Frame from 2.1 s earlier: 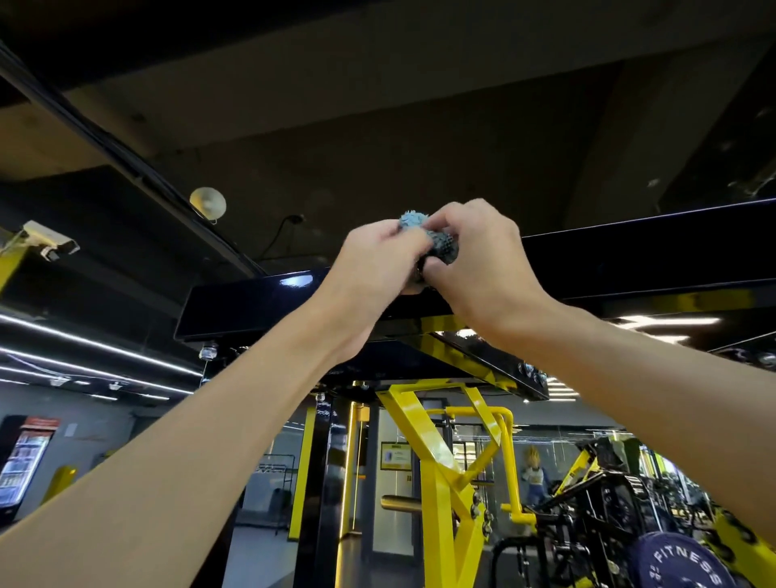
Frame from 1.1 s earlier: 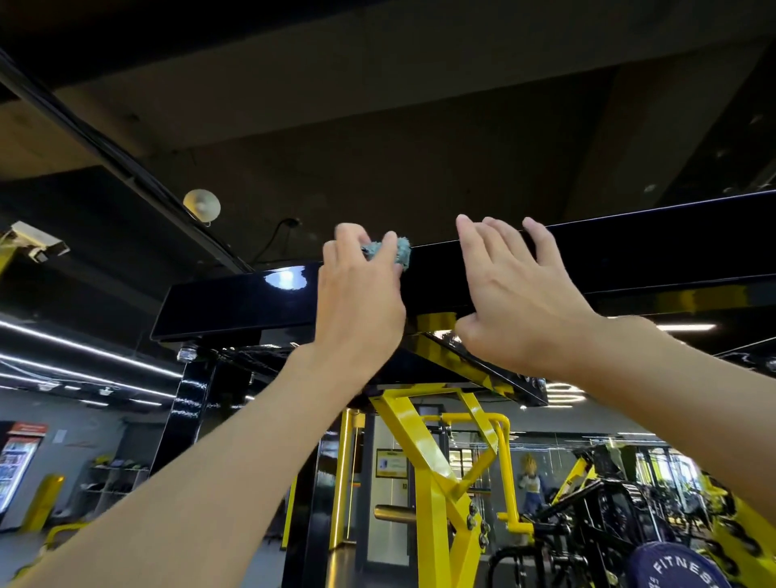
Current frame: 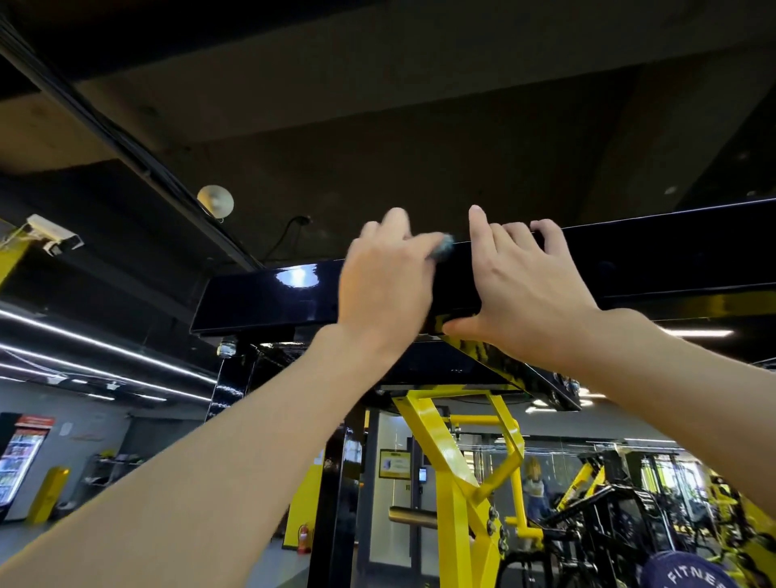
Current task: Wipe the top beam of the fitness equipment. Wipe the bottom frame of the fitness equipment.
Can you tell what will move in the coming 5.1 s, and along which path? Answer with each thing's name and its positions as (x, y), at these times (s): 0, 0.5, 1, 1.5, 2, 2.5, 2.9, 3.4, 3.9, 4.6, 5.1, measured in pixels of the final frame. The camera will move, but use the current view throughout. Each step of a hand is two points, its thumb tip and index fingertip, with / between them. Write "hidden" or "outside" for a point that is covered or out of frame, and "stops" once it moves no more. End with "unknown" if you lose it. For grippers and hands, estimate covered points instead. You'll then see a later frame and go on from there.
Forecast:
blue-gray cleaning cloth: (440, 249) (386, 283) (346, 258) (326, 297) (245, 276) (230, 293) (197, 300) (199, 349) outside outside outside
left hand: (428, 246)/(437, 233) (378, 293)/(382, 266) (341, 260)/(346, 242) (323, 303)/(327, 277) (239, 273)/(246, 256) (226, 294)/(233, 276) (182, 297)/(195, 294) (188, 331)/(188, 325) outside outside outside
right hand: (436, 322)/(476, 203) (406, 329)/(437, 221) (376, 330)/(401, 215) (348, 331)/(362, 234) (294, 336)/(311, 260) (286, 331)/(297, 260) (285, 333)/(296, 261) (177, 395)/(202, 334) outside outside outside

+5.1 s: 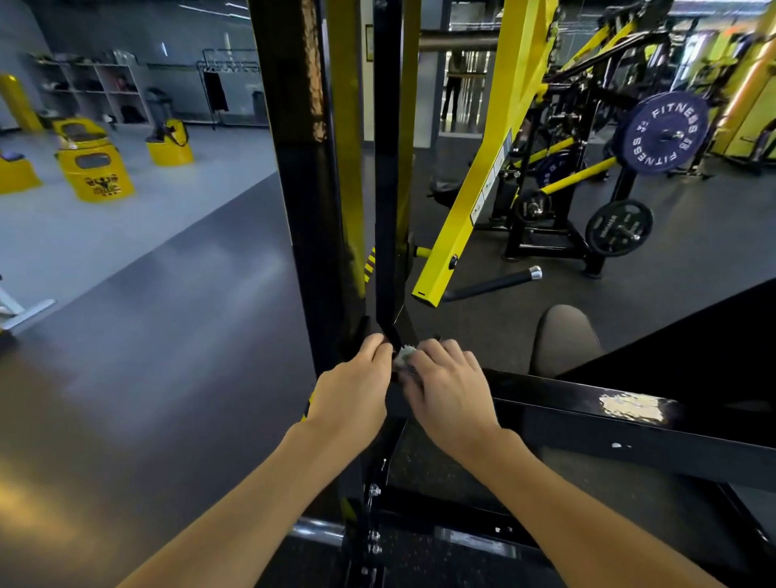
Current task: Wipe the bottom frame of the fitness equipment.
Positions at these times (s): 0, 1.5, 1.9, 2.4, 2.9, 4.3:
blue-gray cleaning cloth: (405, 360) (502, 375) (500, 370) (554, 383) (549, 377) (611, 394)
left hand: (373, 380)/(386, 335) (433, 342)/(440, 358) (482, 346)/(485, 360) (479, 353)/(480, 368) (518, 359)/(514, 376) (556, 368)/(571, 379)
right hand: (409, 375)/(413, 369) (507, 394)/(501, 382) (495, 392)/(493, 389) (555, 403)/(552, 392) (552, 394)/(552, 390) (611, 421)/(611, 408)

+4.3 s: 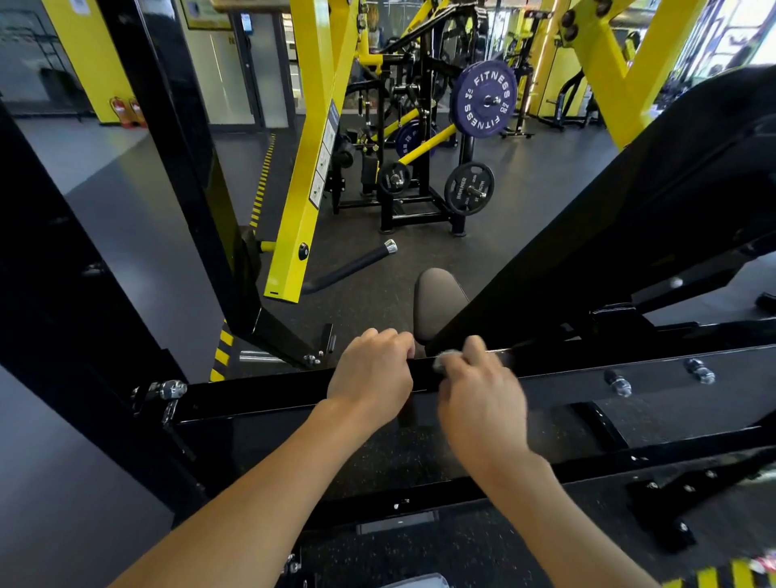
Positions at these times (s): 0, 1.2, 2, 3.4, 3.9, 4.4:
blue-gray cleaning cloth: (445, 361) (541, 327) (444, 345) (497, 346) (515, 361) (557, 351)
left hand: (394, 349)/(409, 357) (528, 304)/(559, 316) (401, 360)/(420, 345) (455, 320)/(455, 354) (482, 337)/(478, 343) (539, 367)/(518, 337)
right hand: (449, 387)/(446, 375) (539, 331)/(531, 322) (447, 361)/(437, 341) (505, 366)/(488, 324) (541, 388)/(521, 365) (578, 375)/(562, 357)

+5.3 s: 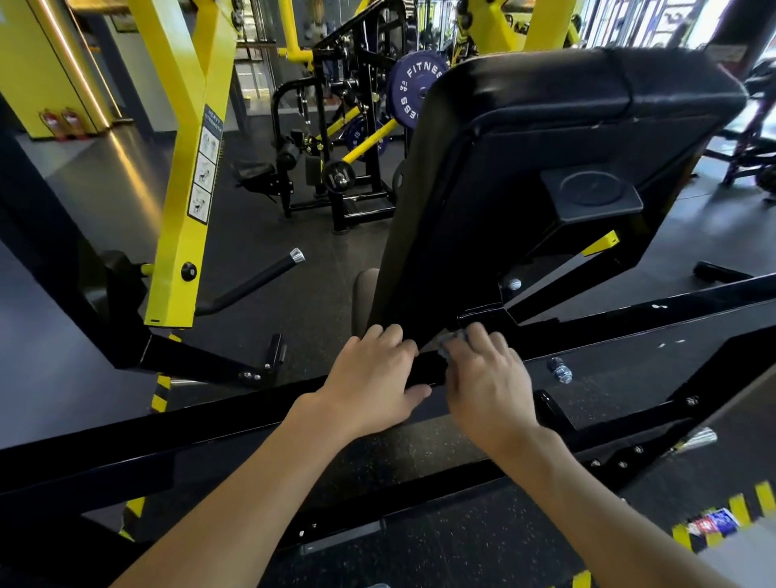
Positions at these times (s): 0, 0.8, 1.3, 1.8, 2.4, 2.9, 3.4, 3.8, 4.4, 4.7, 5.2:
blue-gray cleaning cloth: (451, 344) (516, 336) (506, 334) (571, 321) (612, 326) (579, 321) (612, 309) (621, 305) (638, 308) (638, 305) (700, 299)
left hand: (431, 383)/(414, 348) (469, 370)/(448, 338) (498, 363)/(474, 337) (546, 339)/(541, 317) (574, 322)/(555, 327) (573, 322)/(553, 327) (624, 335)/(595, 315) (623, 304)/(611, 296) (616, 311)/(608, 299) (618, 309)/(610, 291) (624, 295)/(627, 292)
right hand: (456, 367)/(454, 354) (532, 382)/(520, 338) (503, 347)/(510, 346) (589, 337)/(579, 324) (633, 344)/(620, 328) (592, 342)/(592, 338) (624, 333)/(617, 312) (634, 338)/(632, 324) (658, 328)/(655, 320) (658, 322)/(648, 313) (724, 302)/(699, 293)

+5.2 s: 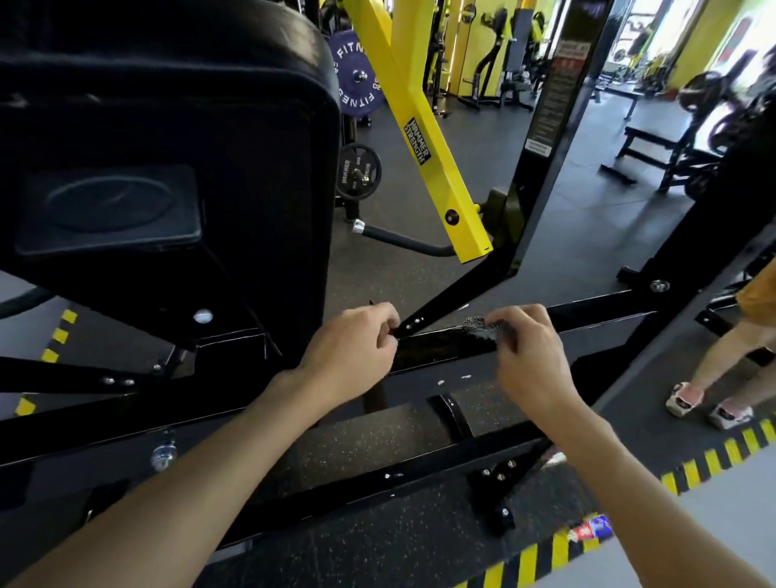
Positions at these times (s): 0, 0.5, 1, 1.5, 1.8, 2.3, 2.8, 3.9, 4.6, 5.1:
blue-gray cleaning cloth: (483, 330) (468, 306) (439, 317) (409, 346) (388, 337) (466, 321) (471, 337) (533, 318) (516, 313) (560, 297)
left hand: (387, 326)/(399, 320) (463, 298)/(478, 295) (378, 320)/(402, 304) (359, 317)/(382, 320) (364, 305)/(382, 323) (423, 355)/(407, 341) (446, 348)/(432, 336) (484, 343)/(466, 337) (501, 344)/(489, 338) (526, 339)/(516, 320)
right hand: (504, 335)/(482, 323) (480, 329)/(460, 286) (448, 330)/(440, 303) (424, 358)/(415, 348) (388, 364)/(382, 364) (477, 339)/(465, 324) (490, 364)/(467, 342) (547, 352)/(530, 318) (528, 336)/(510, 322) (565, 308)/(551, 296)

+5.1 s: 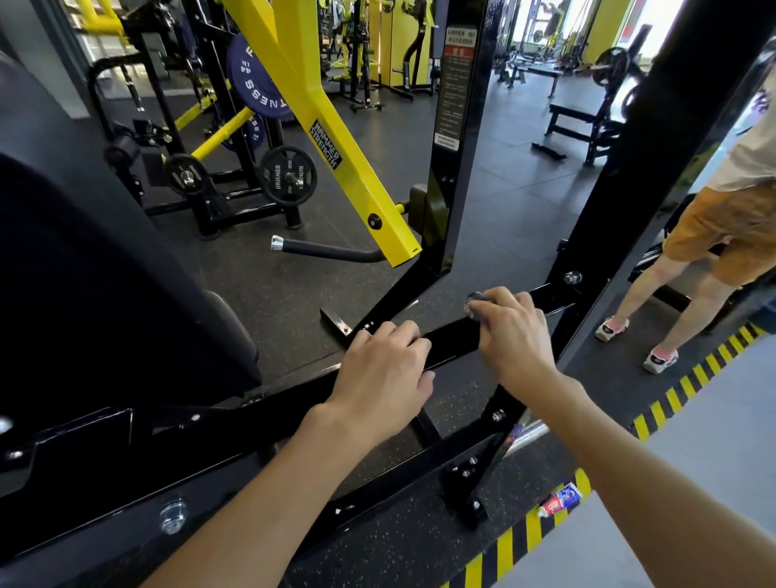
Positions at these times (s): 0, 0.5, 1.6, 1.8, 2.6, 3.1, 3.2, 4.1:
blue-gray cleaning cloth: (477, 304) (484, 322) (566, 288) (569, 285) (641, 373) (577, 330) (574, 330) (554, 335)
left hand: (438, 362)/(429, 341) (459, 360)/(454, 346) (518, 350)/(514, 331) (522, 352)/(516, 332) (633, 360)/(638, 346) (578, 322)/(575, 330) (575, 323)/(568, 330) (550, 326)/(551, 335)
right hand: (482, 316)/(469, 304) (501, 345)/(482, 322) (562, 318)/(552, 289) (561, 316)/(551, 283) (658, 394)/(615, 359) (508, 293)/(507, 307) (493, 302)/(508, 316) (469, 300)/(480, 309)

